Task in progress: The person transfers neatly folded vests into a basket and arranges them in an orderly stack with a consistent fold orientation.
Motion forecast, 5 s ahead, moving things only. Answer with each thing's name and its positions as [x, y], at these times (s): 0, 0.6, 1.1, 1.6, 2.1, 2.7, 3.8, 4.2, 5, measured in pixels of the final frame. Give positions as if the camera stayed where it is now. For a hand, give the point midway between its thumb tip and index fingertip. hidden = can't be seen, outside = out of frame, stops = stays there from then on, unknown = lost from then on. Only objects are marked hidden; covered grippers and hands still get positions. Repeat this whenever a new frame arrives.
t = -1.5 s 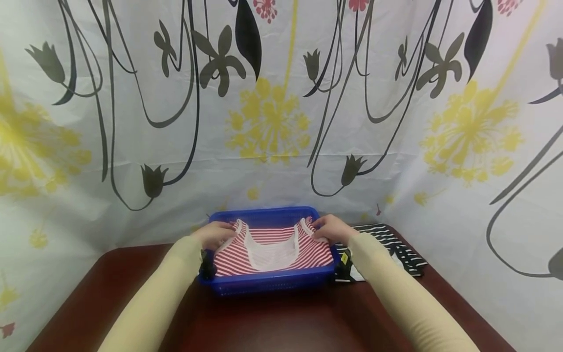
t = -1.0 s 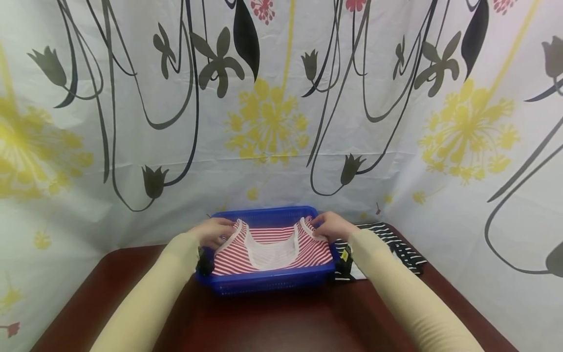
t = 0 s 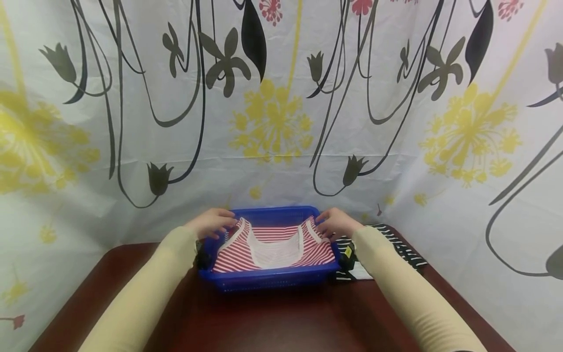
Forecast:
left hand: [240, 220] [249, 223] [255, 227] [254, 234] [254, 242] [253, 242] [358, 261] [384, 266] [362, 263]
right hand: [322, 226] [321, 224] [310, 223] [306, 230] [303, 233] [305, 234] [370, 225] [399, 230] [414, 251]

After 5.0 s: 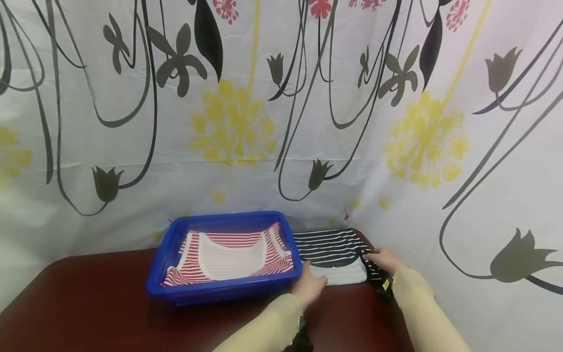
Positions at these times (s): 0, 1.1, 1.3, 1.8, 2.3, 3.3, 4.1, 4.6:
black and white striped vest: [333, 254] [333, 253] [335, 255] [339, 262] [339, 271] [343, 268] [348, 275] [351, 279]
left hand: [323, 268] [323, 276] [323, 278] [326, 285] [324, 280] [315, 266] [319, 272] [326, 284]
right hand: [375, 255] [380, 262] [381, 264] [392, 274] [401, 277] [395, 280] [399, 284] [404, 283]

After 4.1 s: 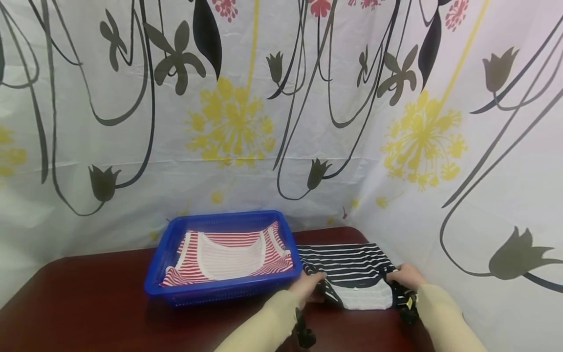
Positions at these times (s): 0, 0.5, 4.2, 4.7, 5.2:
black and white striped vest: [349, 275] [352, 279] [340, 252] [315, 243] [284, 237]
left hand: [319, 271] [325, 283] [299, 242] [278, 237] [245, 233]

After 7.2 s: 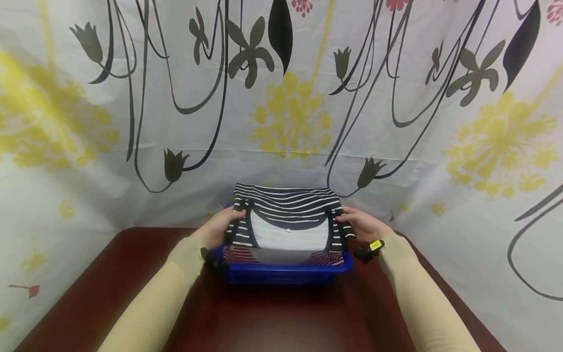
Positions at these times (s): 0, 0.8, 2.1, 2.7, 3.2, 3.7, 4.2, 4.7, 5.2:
black and white striped vest: [289, 219] [285, 222] [283, 226] [284, 228] [282, 229] [282, 231] stops
left hand: [251, 210] [247, 213] [247, 215] [248, 215] [246, 218] [249, 222] stops
right hand: [336, 212] [331, 218] [329, 221] [329, 223] [327, 225] stops

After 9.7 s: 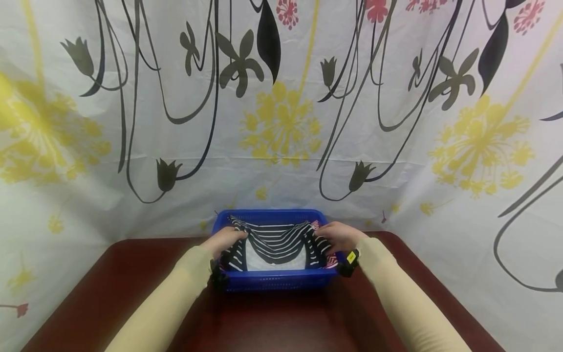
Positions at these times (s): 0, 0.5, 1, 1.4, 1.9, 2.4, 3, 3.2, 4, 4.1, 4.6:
left hand: [247, 233] [245, 231] [245, 231] [243, 229] [240, 226] [236, 222] [251, 223] [253, 226] [253, 230] [252, 231] [239, 218]
right hand: [320, 233] [326, 232] [329, 231] [330, 229] [330, 227] [327, 223] [310, 220] [311, 223] [312, 226] [310, 228] [322, 223]

